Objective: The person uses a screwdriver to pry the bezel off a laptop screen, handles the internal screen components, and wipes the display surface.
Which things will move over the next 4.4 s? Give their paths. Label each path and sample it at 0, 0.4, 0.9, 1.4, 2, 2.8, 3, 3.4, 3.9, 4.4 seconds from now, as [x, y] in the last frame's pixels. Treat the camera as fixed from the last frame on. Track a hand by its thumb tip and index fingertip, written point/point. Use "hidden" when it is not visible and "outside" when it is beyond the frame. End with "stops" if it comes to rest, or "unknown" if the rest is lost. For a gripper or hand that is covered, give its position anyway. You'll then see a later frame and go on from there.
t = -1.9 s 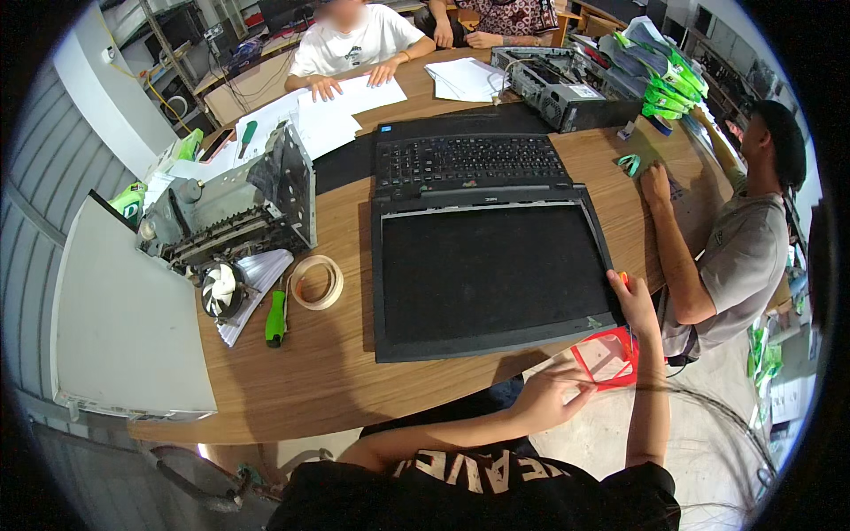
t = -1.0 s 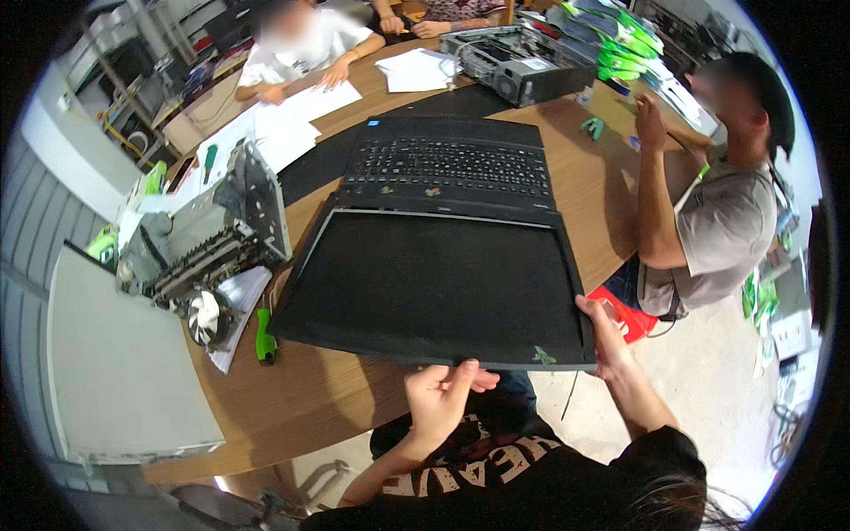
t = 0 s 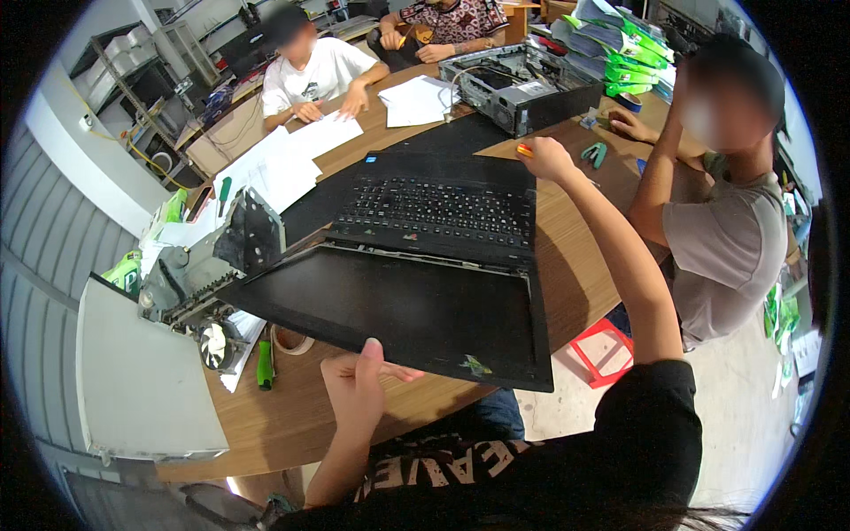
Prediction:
black NEC laptop: [428, 259] [418, 265] [411, 279] [403, 306] [444, 310] [444, 306] [441, 294] [424, 282] stops
yellow and red screwdriver: [526, 151] [505, 159] [548, 209] [585, 360] [594, 427] [544, 432] [534, 446] [613, 339] [286, 166] [285, 167]
left hand: [368, 334]/[406, 372] [381, 342]/[391, 326] [315, 298]/[335, 286] [272, 254]/[292, 256] [288, 192]/[339, 210] [295, 245]/[312, 230] [304, 224]/[321, 219] [284, 213]/[303, 204] [293, 205]/[297, 216] [296, 210]/[299, 215]
right hand: [515, 151]/[529, 151] [495, 167]/[508, 158] [544, 210]/[561, 209] [571, 359]/[589, 362] [573, 428]/[569, 411] [514, 432]/[513, 436] [506, 457]/[504, 455] [569, 356]/[569, 340] [271, 191]/[277, 149] [278, 202]/[289, 157]

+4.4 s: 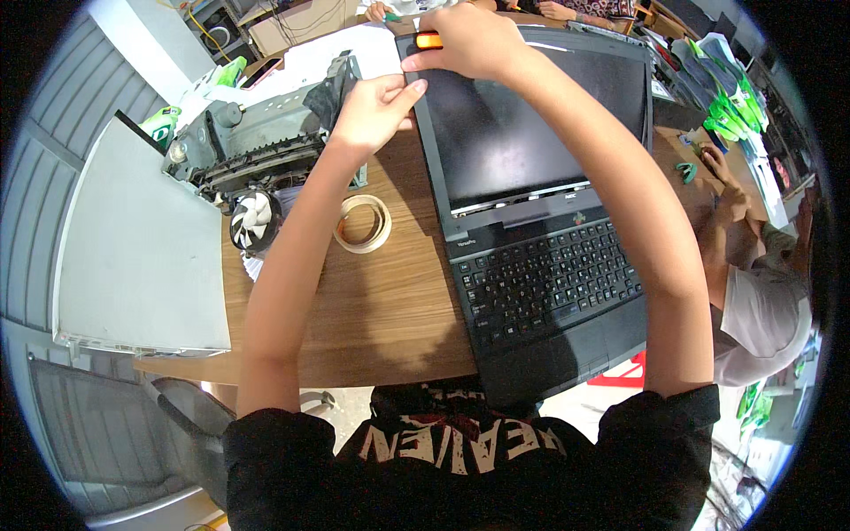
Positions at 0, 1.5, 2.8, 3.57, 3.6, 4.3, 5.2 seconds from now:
black NEC laptop: [538, 219] [534, 221] [535, 236] [523, 239] [525, 239] [529, 243] [535, 220]
yellow and red screwdriver: [430, 41] [434, 35] [440, 122] [420, 74] [425, 71] [422, 68] [576, 124]
left hand: [421, 91]/[417, 99] [418, 97]/[420, 98] [420, 132]/[401, 142] [426, 133]/[409, 144] [423, 134]/[406, 145] [433, 130]/[417, 140] [409, 96]/[400, 96]
right hand: [412, 73]/[435, 35] [414, 73]/[438, 35] [455, 129]/[422, 88] [390, 90]/[407, 96] [390, 93]/[406, 98] [414, 101]/[411, 102] [527, 74]/[515, 75]

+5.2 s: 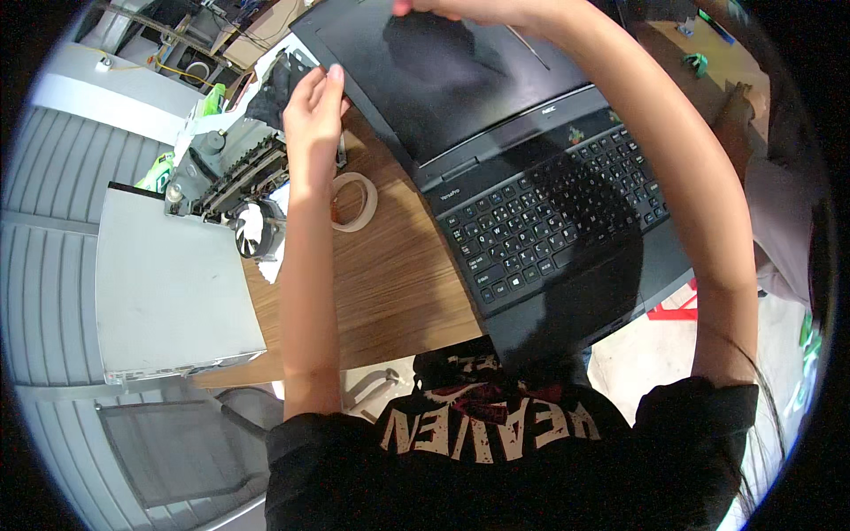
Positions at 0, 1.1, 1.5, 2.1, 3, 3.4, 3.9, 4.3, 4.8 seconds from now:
black NEC laptop: [511, 153] [532, 132] [535, 131] [553, 130] [554, 150] [554, 149] [552, 150] [556, 152] [579, 162]
yellow and red screwdriver: [511, 29] outside outside outside [675, 38] [687, 79] [681, 91] [682, 98] [653, 120]
left hand: [333, 70]/[335, 72] [330, 78]/[347, 77] [328, 74]/[344, 72] [333, 34]/[347, 36] [388, 77]/[393, 70] [427, 153]/[405, 165] [435, 160]/[426, 145] [430, 161]/[417, 153] [473, 164]/[476, 121]
right hand: outside/[420, 5] outside outside outside [649, 30]/[646, 31] [663, 86]/[676, 94] [660, 103]/[670, 103] [660, 111]/[674, 109] [646, 95]/[629, 92]

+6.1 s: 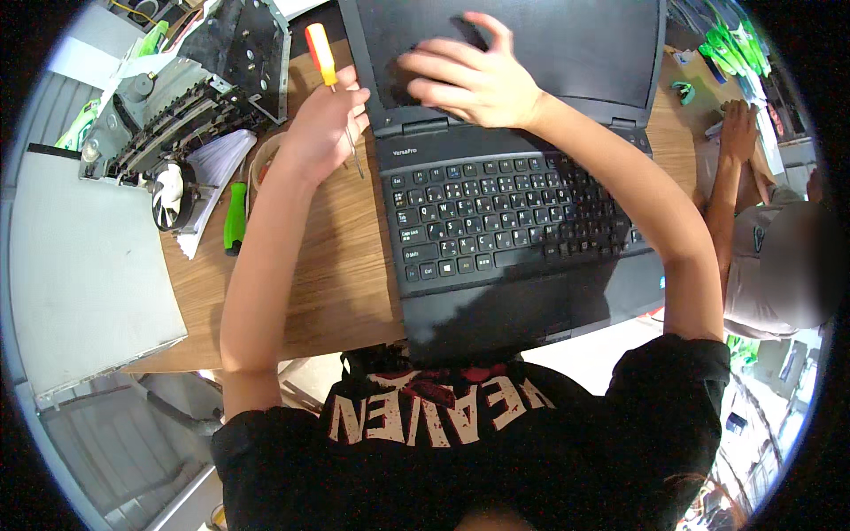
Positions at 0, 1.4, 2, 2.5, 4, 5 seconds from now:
yellow and red screwdriver: [328, 74] [554, 177] [552, 211] [600, 226] [629, 266] [592, 332]
roll of masking tape: [271, 162] [261, 182] [285, 184] [315, 182] stops
tiny black screw: hidden hidden hidden hidden [399, 232] [454, 230]
left hand: [359, 80]/[370, 67] [273, 211]/[267, 196] [289, 229]/[296, 208] [308, 167]/[310, 158] [388, 233]/[406, 233] [431, 223]/[449, 220]
right hand: [421, 96]/[416, 79] [569, 124]/[544, 153] [571, 158]/[546, 190] [629, 178]/[597, 204] [655, 279]/[656, 236] [567, 341]/[618, 330]

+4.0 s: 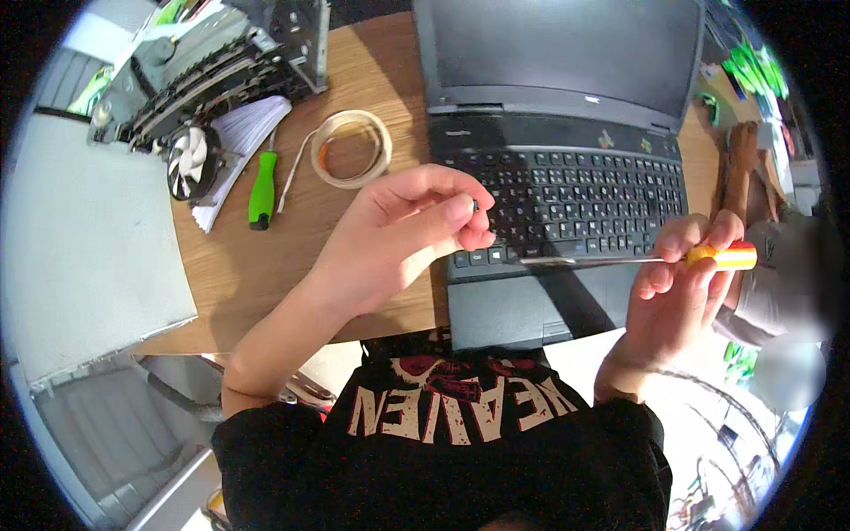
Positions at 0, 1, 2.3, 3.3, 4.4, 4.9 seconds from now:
black NEC laptop: [560, 139] [560, 139] [548, 151] [539, 139] [528, 145] [528, 145]
yellow and red screwdriver: [691, 258] [650, 319] [559, 219] [516, 187] [497, 162] [494, 167]
tiny black screw: [475, 206] [532, 209] [468, 123] [432, 103] hidden hidden
left hand: [463, 206]/[482, 208] [505, 200]/[519, 200] [435, 92]/[414, 99] [439, 85]/[429, 87] [453, 114]/[442, 104] [456, 118]/[463, 105]
right hand: [719, 269]/[708, 233] [629, 326]/[672, 317] [530, 202]/[550, 192] [495, 172]/[498, 163] [467, 150]/[521, 161] [519, 219]/[503, 207]

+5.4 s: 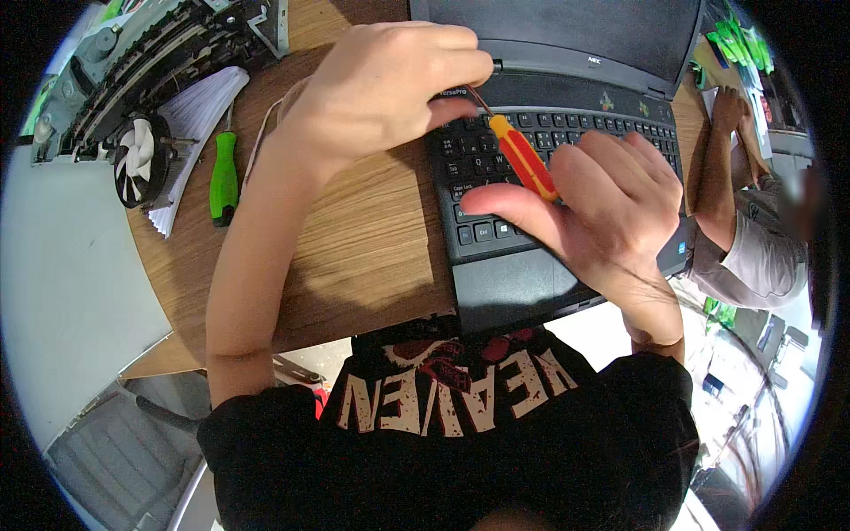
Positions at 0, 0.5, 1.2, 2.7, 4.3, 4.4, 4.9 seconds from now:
black NEC laptop: [558, 109] [558, 109] [558, 109] [548, 105] [534, 122] [532, 125] [532, 116]
yellow and red screwdriver: [513, 143] [526, 130] [522, 128] [519, 139] [504, 102] [497, 105] [495, 111]
left hand: [463, 103]/[463, 76] [462, 90]/[469, 77] [446, 75]/[485, 57] [415, 62]/[436, 31] [415, 50]/[431, 48] [415, 55]/[444, 42] [423, 53]/[436, 35]
right hand: [493, 206]/[579, 205] [538, 182]/[574, 173] [535, 171]/[582, 160] [523, 166]/[576, 188] [513, 130]/[573, 134] [494, 136]/[571, 149] [509, 128]/[574, 171]

